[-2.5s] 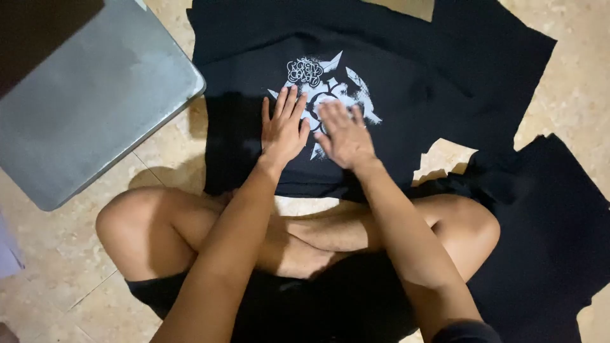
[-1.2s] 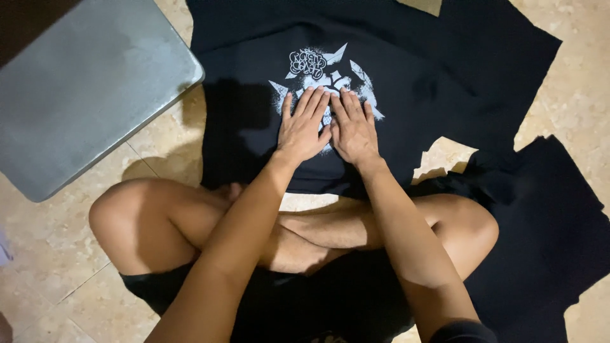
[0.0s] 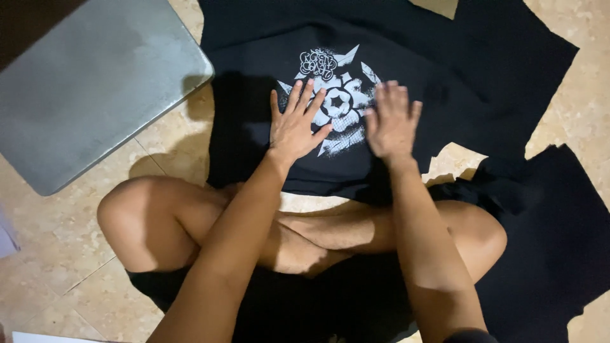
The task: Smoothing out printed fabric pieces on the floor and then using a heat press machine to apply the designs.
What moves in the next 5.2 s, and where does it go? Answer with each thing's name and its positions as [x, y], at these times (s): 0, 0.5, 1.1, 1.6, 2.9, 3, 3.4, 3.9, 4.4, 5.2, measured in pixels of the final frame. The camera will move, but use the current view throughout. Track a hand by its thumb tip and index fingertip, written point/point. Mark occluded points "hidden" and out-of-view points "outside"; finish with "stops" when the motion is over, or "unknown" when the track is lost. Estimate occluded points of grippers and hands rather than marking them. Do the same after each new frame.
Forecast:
black fabric panel with white print: [505, 81] [505, 81] [505, 81] [505, 81] [505, 81] [505, 81] [505, 81] [505, 81] [505, 81] [470, 66]
left hand: [331, 126]/[325, 90] [327, 131]/[327, 93] [333, 127]/[327, 92] [331, 128]/[326, 95] [331, 125]/[324, 92] [329, 123]/[324, 93] [326, 124]/[325, 93] [332, 128]/[325, 97] [316, 120]/[297, 90] [346, 132]/[342, 92]
right hand: [368, 109]/[378, 83] [315, 130]/[319, 98] [412, 99]/[440, 81] [349, 114]/[351, 88] [351, 111]/[373, 84] [335, 118]/[353, 91] [333, 130]/[338, 104] [416, 115]/[437, 123] [412, 93]/[410, 76] [408, 113]/[411, 92]

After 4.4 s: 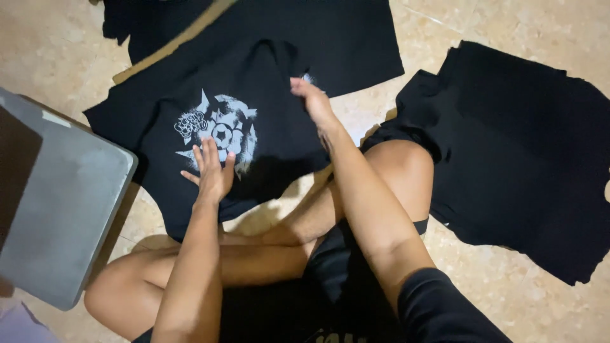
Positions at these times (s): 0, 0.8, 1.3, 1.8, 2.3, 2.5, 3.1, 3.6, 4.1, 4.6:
black fabric panel with white flower print and scribble logo: [214, 122] [188, 118] [169, 127] [221, 118] [219, 120] [216, 126] stops
black fabric panel with white print: [345, 43] [325, 41] [339, 28] [374, 31] [371, 31] stops
left hand: [232, 151]/[210, 138] [232, 149]/[210, 123] [217, 138]/[203, 125] [322, 159]/[315, 129] [242, 158]/[229, 139] [248, 169]/[230, 145] [235, 176]/[229, 159] [231, 179]/[230, 165] stops
right hand: [286, 88]/[279, 77] [307, 103]/[300, 86] [344, 68]/[338, 64] [337, 88]/[344, 79] [329, 82]/[340, 49] [300, 94]/[294, 61] [261, 166]/[254, 144] [265, 157]/[264, 151] stops

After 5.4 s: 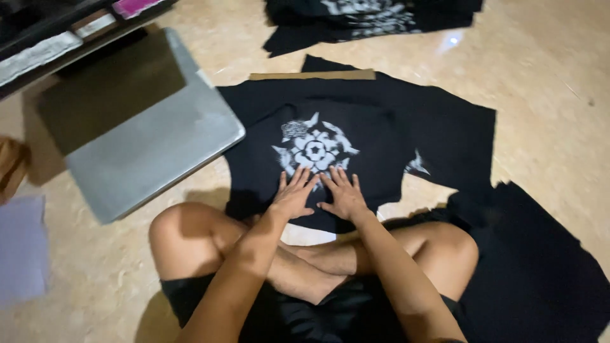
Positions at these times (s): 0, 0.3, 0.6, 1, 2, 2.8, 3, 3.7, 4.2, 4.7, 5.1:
black fabric panel with white flower print and scribble logo: [313, 141] [314, 139] [315, 139] [314, 142] [317, 144] [313, 146] [318, 144] [312, 145] [315, 147] [315, 152] [319, 152]
left hand: [313, 211]/[317, 176] [315, 202]/[314, 174] [313, 197]/[313, 175] [306, 198]/[307, 177] [298, 198]/[312, 169] [299, 198]/[316, 174] [308, 189]/[324, 168] [303, 179]/[302, 155] [313, 174]/[301, 153] [310, 174]/[306, 156] [311, 170]/[303, 148]
right hand: [318, 206]/[321, 174] [324, 202]/[322, 176] [324, 199]/[321, 179] [326, 193]/[323, 183] [320, 205]/[326, 191] [320, 202]/[319, 175] [330, 198]/[327, 168] [318, 181]/[319, 166] [339, 149]/[343, 127] [308, 178]/[308, 155] [343, 155]/[355, 135]

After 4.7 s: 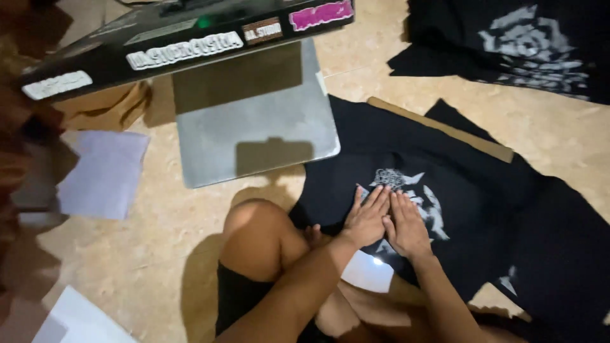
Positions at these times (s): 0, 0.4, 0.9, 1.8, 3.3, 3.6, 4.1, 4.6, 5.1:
left hand: [387, 217]/[391, 196] [391, 213]/[391, 185] [394, 202]/[400, 179] [390, 203]/[397, 182] [380, 218]/[388, 194] [379, 233]/[385, 209] [379, 231]/[384, 218] [391, 233]/[393, 209] [388, 237]/[395, 216]
right hand: [383, 218]/[393, 194] [433, 209]/[455, 192] [395, 205]/[404, 185] [392, 212]/[402, 189] [409, 221]/[420, 198] [394, 237]/[399, 215] [404, 238]/[412, 220] [424, 225]/[437, 207] [395, 230]/[399, 209]

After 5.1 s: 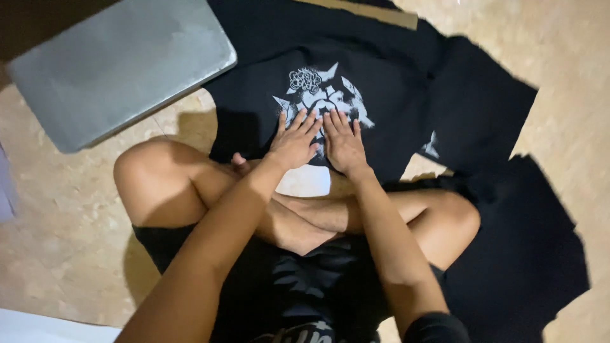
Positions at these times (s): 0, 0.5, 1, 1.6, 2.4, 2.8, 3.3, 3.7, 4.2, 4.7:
black fabric panel with white flower print and scribble logo: [322, 93] [324, 93] [322, 88] [322, 91] [324, 80] [326, 73] stops
left hand: [319, 144]/[321, 121] [298, 125]/[288, 101] [304, 107]/[299, 82] [308, 46]/[311, 16] outside outside [325, 86]/[325, 62] [308, 79]/[299, 48] [302, 108]/[302, 80] [305, 107]/[302, 78]
right hand: [325, 136]/[325, 114] [398, 122]/[417, 113] [311, 127]/[310, 105] [381, 51]/[398, 18] outside/[442, 1] [417, 3]/outside [341, 97]/[345, 71] [387, 81]/[405, 59] [345, 105]/[365, 82] [344, 105]/[365, 82]

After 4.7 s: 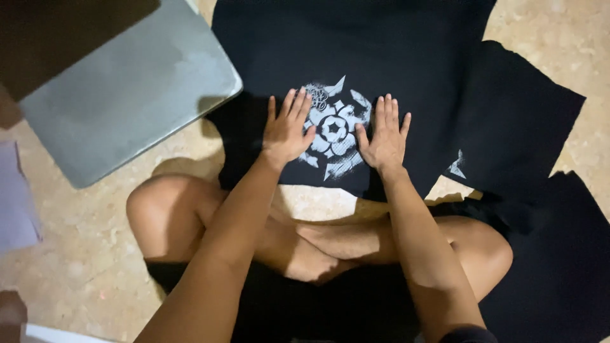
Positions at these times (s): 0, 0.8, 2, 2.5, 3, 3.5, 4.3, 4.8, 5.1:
black fabric panel with white flower print and scribble logo: [338, 93] [337, 97] [340, 100] [339, 97] [339, 91] [359, 61] [356, 74] [354, 84] [353, 89]
left hand: [314, 126]/[310, 96] [330, 138]/[330, 108] [329, 135]/[330, 107] [320, 146]/[318, 134] [321, 189]/[330, 149] [346, 118]/[358, 88] [350, 142]/[357, 123] [330, 161]/[334, 162] [331, 163]/[327, 163]
right hand: [356, 124]/[380, 98] [339, 137]/[354, 110] [411, 122]/[433, 104] [342, 188]/[353, 156] [348, 170]/[350, 155] [372, 164]/[370, 164] [416, 161]/[408, 163] [406, 182]/[419, 171] [379, 196]/[394, 194]

